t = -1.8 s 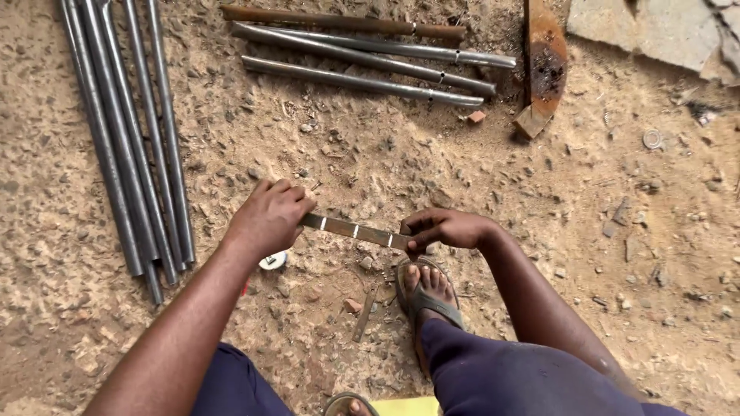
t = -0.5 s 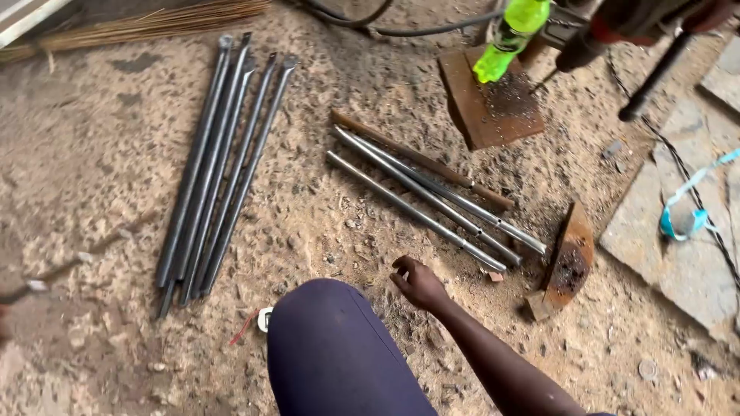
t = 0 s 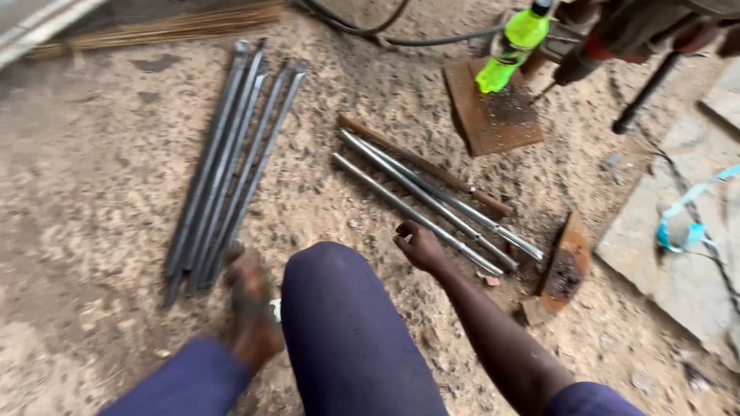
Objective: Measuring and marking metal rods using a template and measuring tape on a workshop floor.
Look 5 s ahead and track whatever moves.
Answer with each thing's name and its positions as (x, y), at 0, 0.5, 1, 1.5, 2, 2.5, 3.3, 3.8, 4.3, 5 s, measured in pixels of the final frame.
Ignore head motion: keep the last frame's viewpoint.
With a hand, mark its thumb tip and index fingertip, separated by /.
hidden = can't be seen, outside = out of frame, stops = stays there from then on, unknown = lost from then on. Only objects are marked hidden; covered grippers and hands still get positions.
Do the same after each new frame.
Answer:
short flat metal strip with white marks: hidden (162, 146) (338, 155) (372, 157) (421, 154) (378, 177) (327, 169) (375, 173) (456, 104) (465, 110)
neon green plastic bottle: (513, 49) (513, 49) (510, 61) (593, 376) outside (580, 393) stops
curved brown wooden block with drill holes: (563, 272) (563, 272) (563, 272) (563, 272) (563, 272) (575, 273) (533, 163) (530, 115) (523, 123) (523, 123)
right hand: (395, 238)/(398, 233) (481, 198)/(482, 193) (513, 45)/(527, 18) (630, 364)/(655, 359) (551, 332)/(584, 342) (542, 302)/(562, 323) (502, 202)/(539, 218) (500, 160)/(536, 164) (586, 227)/(601, 227) (516, 169)/(544, 167)

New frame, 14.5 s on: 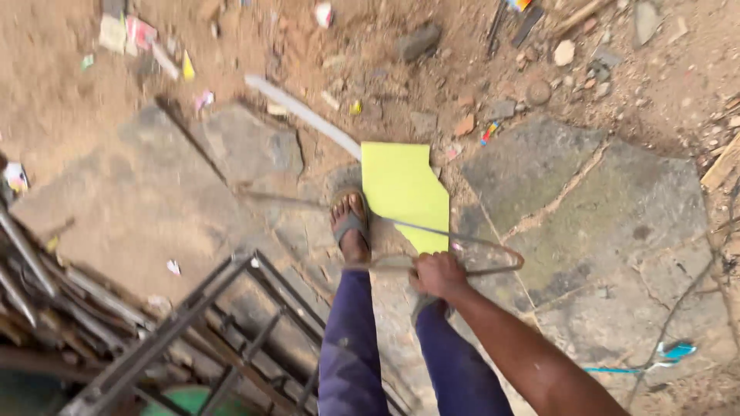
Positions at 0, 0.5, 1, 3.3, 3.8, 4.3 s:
long thin flat metal bar: (509, 252) (516, 246) (522, 245) (474, 235) (472, 241) (468, 245)
right hand: (411, 282)/(419, 269) (422, 288)/(429, 277) (503, 305)/(508, 295) (596, 297)/(610, 305) (612, 272)/(625, 289) (609, 251)/(610, 270)

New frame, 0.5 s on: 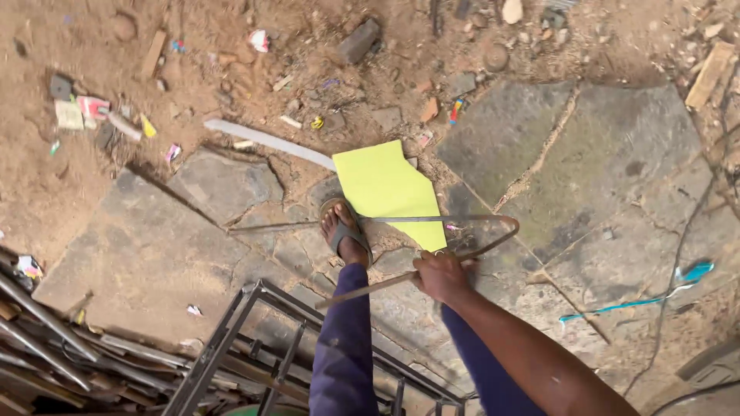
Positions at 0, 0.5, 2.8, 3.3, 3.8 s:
long thin flat metal bar: (503, 220) (510, 217) (471, 208) (470, 214) (466, 220)
right hand: (416, 284)/(421, 272) (495, 286)/(499, 275) (604, 243)/(620, 248) (617, 214)/(632, 228) (609, 194)/(614, 213)

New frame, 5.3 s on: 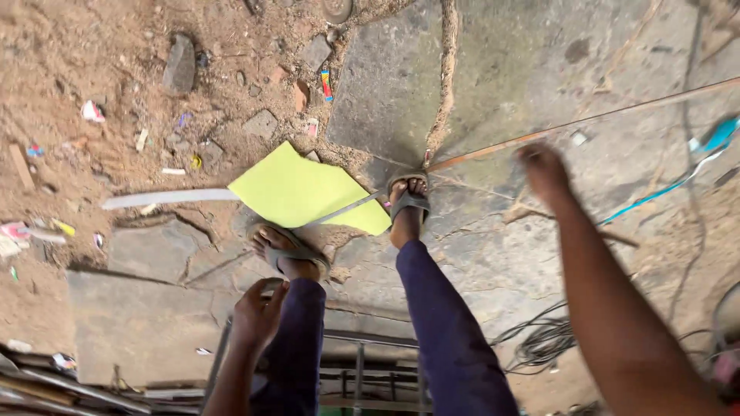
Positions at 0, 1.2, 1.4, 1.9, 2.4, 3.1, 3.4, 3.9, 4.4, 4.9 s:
long thin flat metal bar: (430, 169) (430, 169) (399, 178) (397, 198) (414, 226) (398, 221) (395, 215) (388, 208) (382, 212) (379, 209)
left hand: (281, 279)/(275, 277) (326, 330)/(320, 329) (335, 325)/(333, 321) (327, 348)/(326, 343) (339, 376)/(337, 369) (350, 404)/(345, 397) outside (324, 409)/(321, 405) (316, 400)/(312, 392) outside
right hand: (519, 154)/(521, 153) (460, 210)/(462, 202) (429, 186)/(424, 172) (424, 195)/(417, 187) (432, 238)/(417, 231) (388, 239)/(397, 224) (385, 231)/(389, 215) (380, 223)/(385, 209) (401, 227)/(398, 210) (491, 245)/(506, 246)

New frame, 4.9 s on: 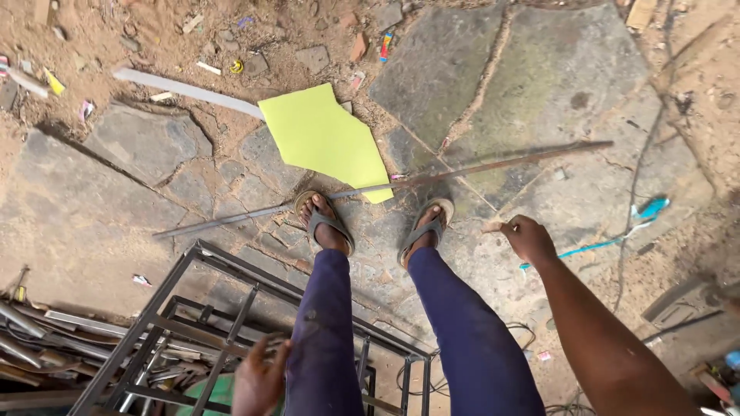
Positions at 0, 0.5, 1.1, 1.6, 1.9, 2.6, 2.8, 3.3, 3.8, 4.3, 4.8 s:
left hand: (285, 343)/(286, 339) (269, 261)/(262, 262) (303, 216)/(292, 204) (324, 201)/(315, 196) (323, 203)/(314, 203) (325, 198)/(319, 196) (325, 196)/(320, 196) (324, 195)/(314, 194) (328, 199)/(319, 211) (327, 199)/(320, 201) (324, 196)/(316, 203)
right hand: (498, 229)/(508, 235) (445, 206)/(452, 216) (410, 164)/(418, 163) (391, 200)/(394, 195) (396, 201)/(397, 197) (395, 178)/(398, 175) (421, 153)/(425, 153) (451, 160)/(454, 162) (453, 153)/(457, 156) (479, 168)/(483, 171) (477, 156)/(483, 157)

